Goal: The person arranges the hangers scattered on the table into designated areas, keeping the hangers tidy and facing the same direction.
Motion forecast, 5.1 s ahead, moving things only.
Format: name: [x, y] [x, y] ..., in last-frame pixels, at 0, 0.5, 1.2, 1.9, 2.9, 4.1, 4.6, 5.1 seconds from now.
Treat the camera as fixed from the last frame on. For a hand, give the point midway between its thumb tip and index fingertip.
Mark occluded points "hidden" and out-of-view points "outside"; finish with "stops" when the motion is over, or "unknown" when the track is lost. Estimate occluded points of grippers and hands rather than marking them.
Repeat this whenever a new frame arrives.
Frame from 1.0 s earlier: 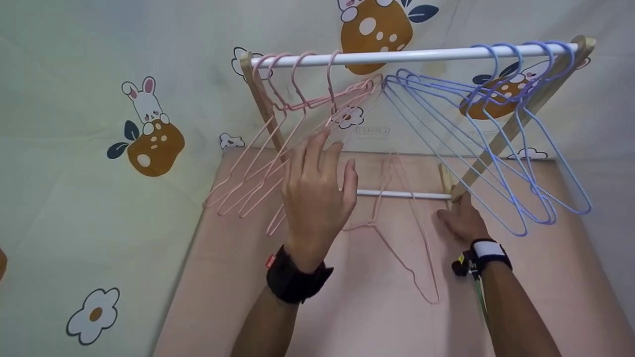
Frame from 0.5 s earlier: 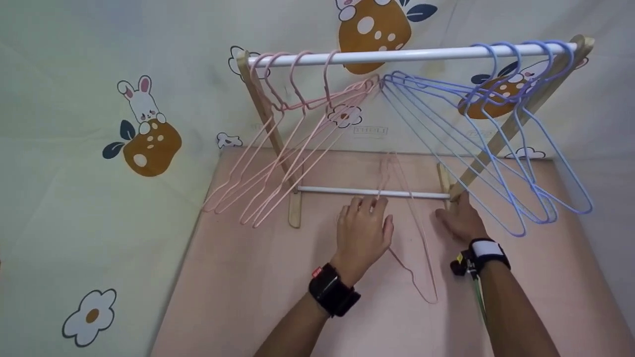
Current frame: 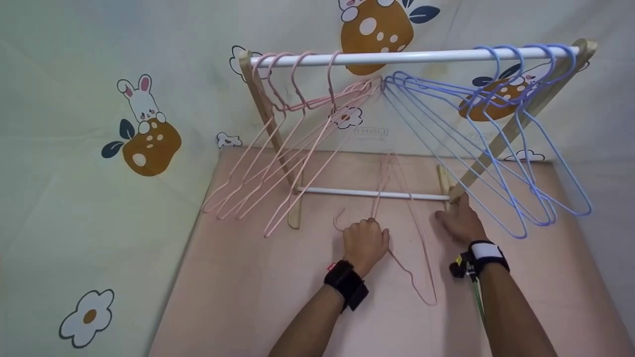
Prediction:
pink wire hanger: [398, 227] [398, 228] [387, 226] [367, 210] [352, 191] [339, 165] [341, 144] [343, 143]
left hand: [375, 234] [374, 237] [364, 233] [346, 205] [342, 184] [338, 152] [341, 128] [346, 125]

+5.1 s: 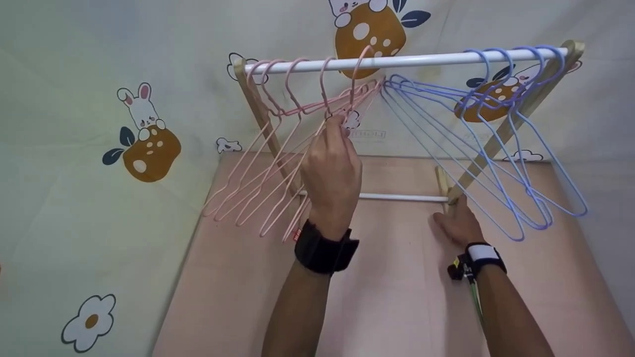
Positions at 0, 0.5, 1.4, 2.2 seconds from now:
left hand: [341, 128] [340, 132] [347, 138] [385, 193]

